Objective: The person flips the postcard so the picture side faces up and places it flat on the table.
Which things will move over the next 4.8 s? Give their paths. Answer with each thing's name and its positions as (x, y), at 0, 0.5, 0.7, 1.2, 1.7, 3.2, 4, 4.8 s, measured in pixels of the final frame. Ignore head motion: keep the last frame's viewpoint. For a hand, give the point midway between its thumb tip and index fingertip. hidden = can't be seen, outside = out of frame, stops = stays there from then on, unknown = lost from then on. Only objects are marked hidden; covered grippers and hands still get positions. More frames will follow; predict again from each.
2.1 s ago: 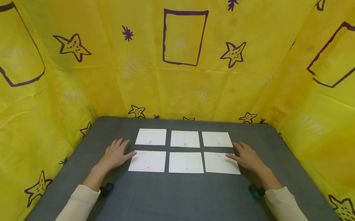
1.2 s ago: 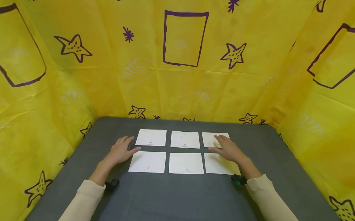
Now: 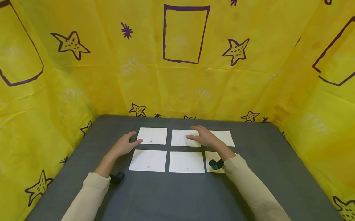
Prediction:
left hand: (135, 137) (137, 137) (137, 137) (138, 136) (139, 137) (134, 137) (134, 134) (133, 131)

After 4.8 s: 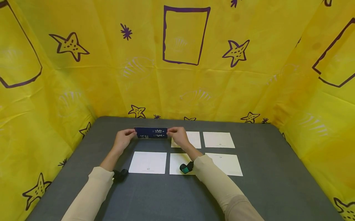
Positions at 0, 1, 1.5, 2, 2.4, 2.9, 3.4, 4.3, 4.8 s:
left hand: (133, 132) (133, 131) (134, 131) (134, 133) (136, 134) (136, 136) (135, 137) (144, 133) (154, 134)
right hand: (164, 133) (165, 132) (166, 135) (166, 136) (167, 137) (165, 140) (165, 140) (172, 136) (180, 134)

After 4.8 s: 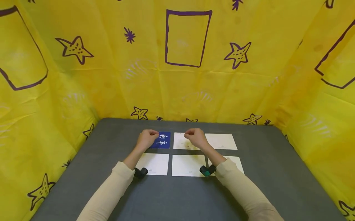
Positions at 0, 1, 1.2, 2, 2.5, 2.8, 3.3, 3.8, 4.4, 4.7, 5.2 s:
left hand: (156, 135) (168, 138) (170, 139) (174, 142) (174, 142) (174, 142) (172, 142) (170, 141) (171, 139) (171, 137) (172, 135)
right hand: (182, 136) (197, 136) (198, 137) (198, 140) (198, 140) (198, 140) (200, 141) (201, 141) (201, 138) stops

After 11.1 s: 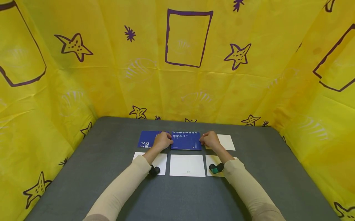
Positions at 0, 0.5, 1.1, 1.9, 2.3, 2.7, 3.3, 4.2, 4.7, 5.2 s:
left hand: (170, 141) (169, 142) (170, 142) (176, 139) (188, 140) (200, 141) (206, 145) (209, 146) (206, 145) (206, 143)
right hand: (199, 141) (199, 142) (199, 142) (207, 141) (214, 141) (222, 140) (230, 142) stops

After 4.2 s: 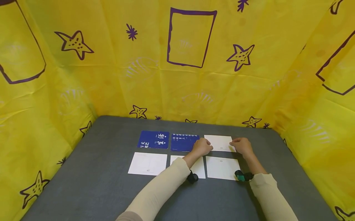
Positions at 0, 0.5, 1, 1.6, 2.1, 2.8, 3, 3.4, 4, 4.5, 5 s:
left hand: (209, 147) (207, 146) (207, 145) (209, 144) (209, 145) (207, 142) (208, 141) stops
right hand: (230, 145) (231, 144) (231, 145) (231, 145) (232, 146) (235, 145) (236, 143) (237, 140) stops

